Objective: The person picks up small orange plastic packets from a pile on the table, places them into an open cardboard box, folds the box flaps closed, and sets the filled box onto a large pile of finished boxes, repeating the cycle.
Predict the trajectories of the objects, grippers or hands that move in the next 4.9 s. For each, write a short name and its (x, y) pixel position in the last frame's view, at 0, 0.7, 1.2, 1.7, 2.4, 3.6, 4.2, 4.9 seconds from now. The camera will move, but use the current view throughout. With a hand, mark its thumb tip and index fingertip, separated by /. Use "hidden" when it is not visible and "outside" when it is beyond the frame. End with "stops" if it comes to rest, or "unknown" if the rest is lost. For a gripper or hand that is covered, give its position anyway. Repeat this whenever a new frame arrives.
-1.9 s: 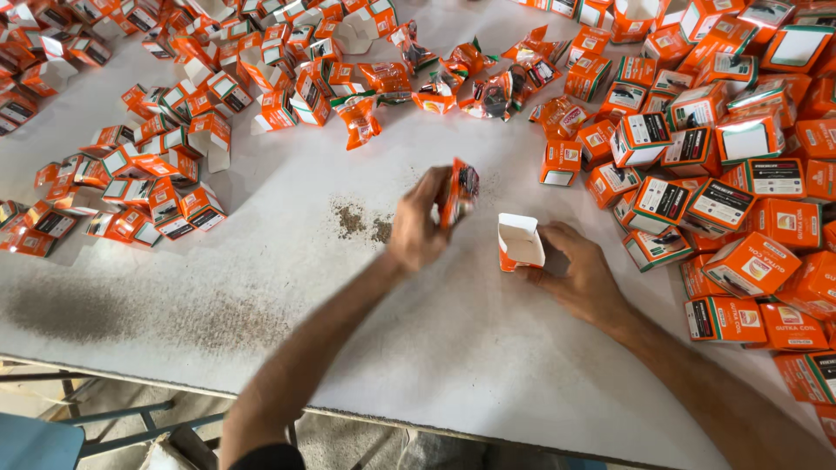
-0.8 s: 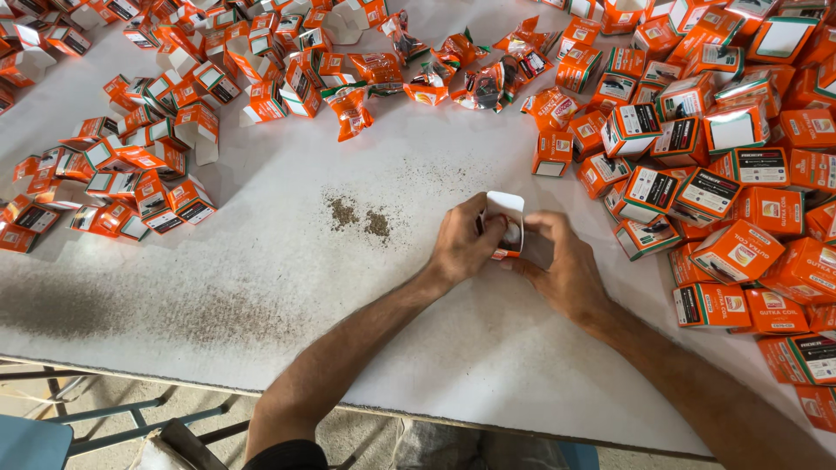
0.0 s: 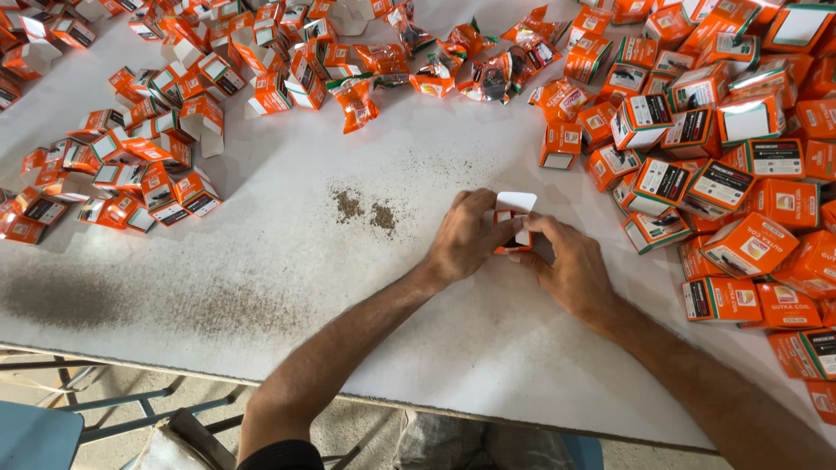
small orange cardboard box: (513, 226) (522, 233) (615, 153) (656, 137) stops
small orange cardboard box: (197, 193) (197, 193) (197, 193) (491, 217) (500, 234) (508, 218) (503, 227) (504, 233)
orange plastic packet: (355, 102) (355, 102) (355, 102) (355, 102) (399, 166) (509, 234) (501, 233) (501, 240)
left hand: (515, 228)/(511, 208) (511, 254)/(510, 240) (332, 187)/(313, 148) (463, 256)/(484, 230) (401, 174)/(396, 146) (511, 232)/(509, 223) (496, 224)/(490, 218) (506, 228)/(508, 217)
right hand: (509, 256)/(526, 221) (517, 256)/(537, 217) (592, 185)/(607, 158) (492, 259)/(505, 200) (499, 263)/(507, 224) (504, 265)/(511, 231) (500, 263)/(524, 210) (501, 266)/(513, 235)

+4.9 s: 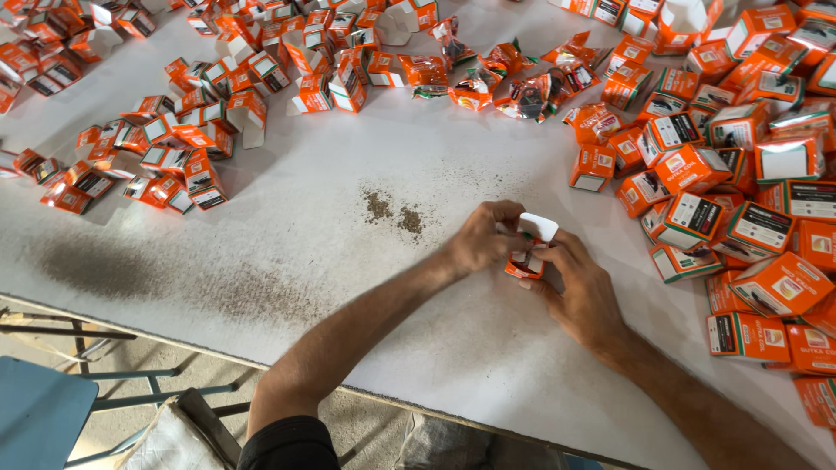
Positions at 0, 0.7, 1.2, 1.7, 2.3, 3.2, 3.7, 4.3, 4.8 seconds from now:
small orange cardboard box: (529, 249) (529, 253) (537, 247) (736, 184) stops
small orange cardboard box: (347, 86) (347, 86) (347, 86) (348, 89) (541, 236) (537, 250) (528, 247) (521, 249) (523, 252)
orange plastic packet: (529, 98) (529, 98) (529, 98) (529, 98) (536, 83) (538, 259) (532, 251) hidden hidden
left hand: (531, 244)/(534, 234) (527, 274)/(534, 258) (509, 275)/(525, 248) (367, 106)/(366, 92) (547, 112)/(536, 94) (523, 271)/(538, 239) (518, 245)/(504, 212) (514, 246)/(515, 239) (518, 250)/(526, 234)
right hand: (523, 282)/(539, 252) (530, 278)/(551, 243) (542, 270)/(544, 231) (610, 210)/(645, 176) (527, 266)/(555, 223) (529, 280)/(534, 237) (521, 282)/(533, 239) (527, 282)/(530, 241) (524, 283)/(531, 252)

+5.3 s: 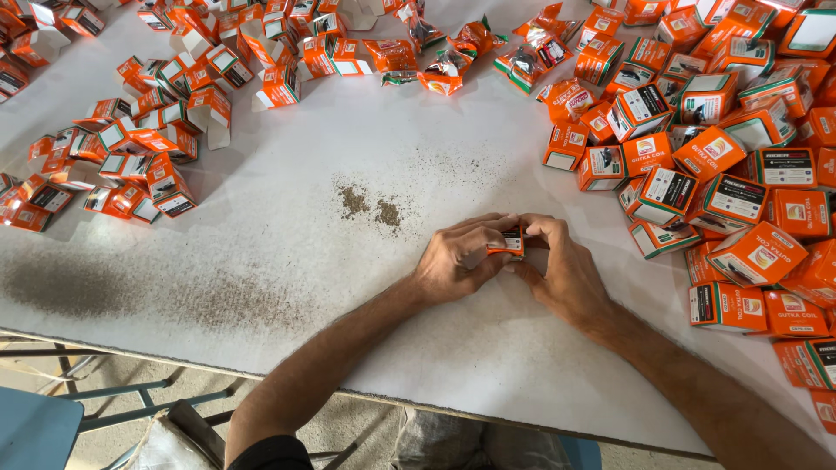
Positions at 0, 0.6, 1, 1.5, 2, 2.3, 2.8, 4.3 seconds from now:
small orange cardboard box: (506, 242) (523, 226) (698, 104) stops
small orange cardboard box: (350, 56) (350, 56) (350, 56) (385, 115) (519, 223) (525, 224) (521, 235) (509, 226)
orange plastic packet: (443, 74) (443, 74) (443, 74) (443, 74) (446, 69) (465, 105) (514, 235) (508, 232)
left hand: (506, 261)/(505, 243) (496, 265)/(500, 245) (434, 159)/(433, 137) (398, 127)/(373, 106) (461, 100)/(489, 48) (448, 122)/(468, 96) (506, 248)/(500, 242) (487, 218)/(516, 210)
right hand: (509, 264)/(534, 229) (541, 251)/(518, 235) (531, 236)/(546, 192) (498, 270)/(499, 229) (516, 249)/(529, 203) (517, 254)/(528, 208) (514, 262)/(516, 220) (519, 260)/(517, 223)

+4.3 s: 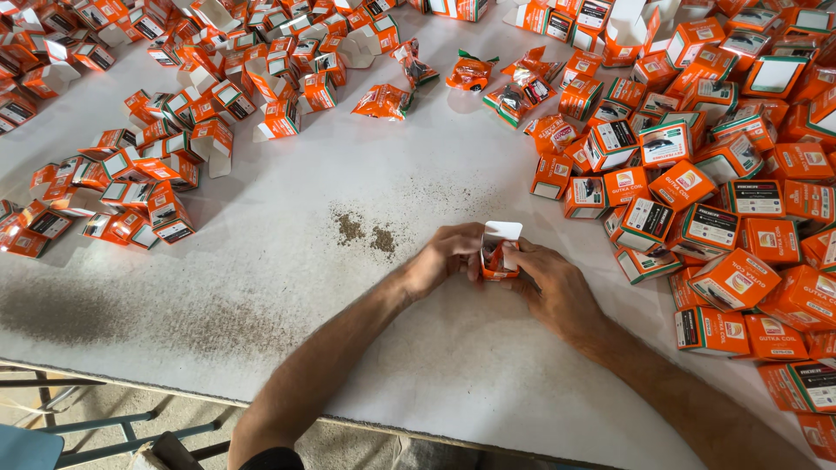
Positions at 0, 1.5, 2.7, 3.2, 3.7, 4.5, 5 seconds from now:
small orange cardboard box: (281, 119) (281, 119) (288, 115) (526, 240) (504, 261) (522, 263) (516, 247)
orange plastic packet: (517, 98) (517, 98) (517, 98) (517, 98) (524, 91) (504, 266) (522, 255)
left hand: (478, 245)/(505, 238) (503, 293)/(510, 270) (302, 123)/(275, 111) (511, 232)/(530, 222) (525, 131)/(543, 92) (487, 266)/(496, 245) (519, 268)/(520, 234)
right hand: (509, 286)/(507, 250) (509, 283)/(514, 244) (484, 316)/(481, 277) (521, 262)/(518, 231) (494, 289)/(501, 248) (506, 279)/(521, 241) (507, 282)/(519, 242)

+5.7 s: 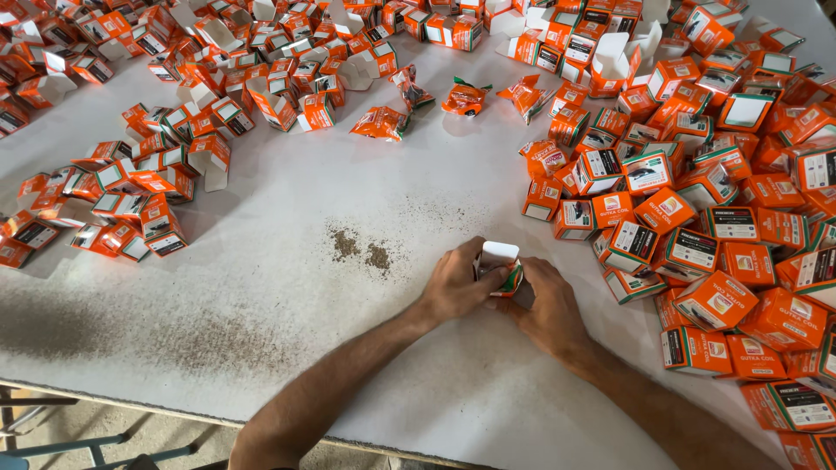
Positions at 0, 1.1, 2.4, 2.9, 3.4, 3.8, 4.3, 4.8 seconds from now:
small orange cardboard box: (499, 270) (498, 276) (629, 200) (759, 185) stops
small orange cardboard box: (273, 106) (273, 106) (273, 106) (273, 106) (273, 106) (273, 106) (273, 106) (300, 142)
small orange cardboard box: (316, 111) (316, 111) (316, 111) (316, 111) (366, 111) (293, 118) stops
orange plastic packet: (543, 158) (543, 158) (543, 158) (543, 158) (543, 158) (540, 172) (493, 116) (387, 192)
orange plastic packet: (465, 98) (465, 98) (465, 98) (465, 98) (465, 98) (465, 98) (457, 102) (389, 106)
orange plastic packet: (524, 95) (524, 95) (524, 95) (524, 95) (524, 95) (524, 95) (513, 108) (391, 150)
left hand: (506, 272)/(495, 257) (493, 268)/(501, 256) (488, 287)/(487, 264) (374, 133)/(353, 107) (445, 167)/(449, 157) (528, 184)/(550, 152) (529, 143)/(525, 90) (355, 172)/(325, 144)
right hand: (489, 302)/(509, 263) (497, 301)/(506, 281) (604, 230)/(607, 192) (480, 332)/(477, 288) (491, 311)/(507, 256) (485, 325)/(492, 267) (489, 328)/(495, 269) (484, 322)/(484, 271)

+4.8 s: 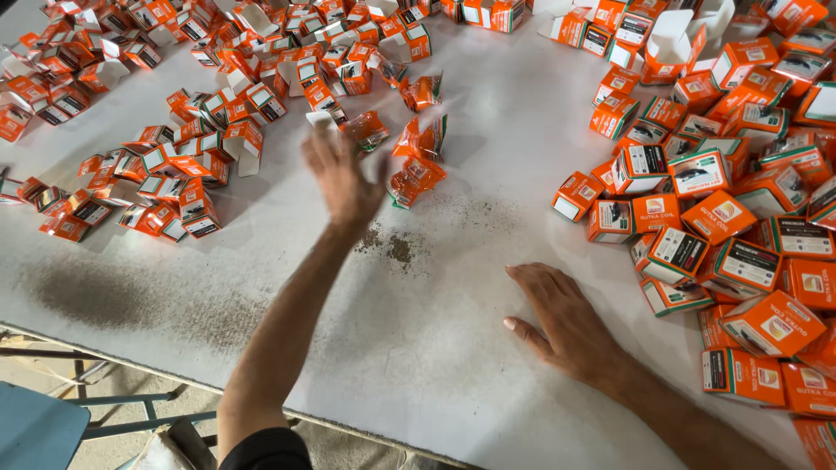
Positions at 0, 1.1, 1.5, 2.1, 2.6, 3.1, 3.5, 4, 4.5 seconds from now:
small orange cardboard box: (329, 128) (531, 278) (542, 282) (536, 274) stops
orange plastic packet: (415, 180) (448, 197) (542, 302) (542, 278) (537, 269) (535, 275) stops
left hand: (384, 159)/(354, 130) (445, 208)/(446, 174) (519, 299)/(527, 290) (538, 280)/(534, 262) (530, 273)/(525, 247) (535, 280)/(530, 263) (546, 278)/(532, 263) stops
right hand: (508, 322)/(510, 269) (527, 301)/(539, 259) (534, 306)/(544, 271) (530, 306)/(541, 261) (533, 304)/(543, 265) (530, 305)/(545, 272) (538, 301)/(554, 264) (543, 300)/(557, 263) (532, 302)/(549, 258)

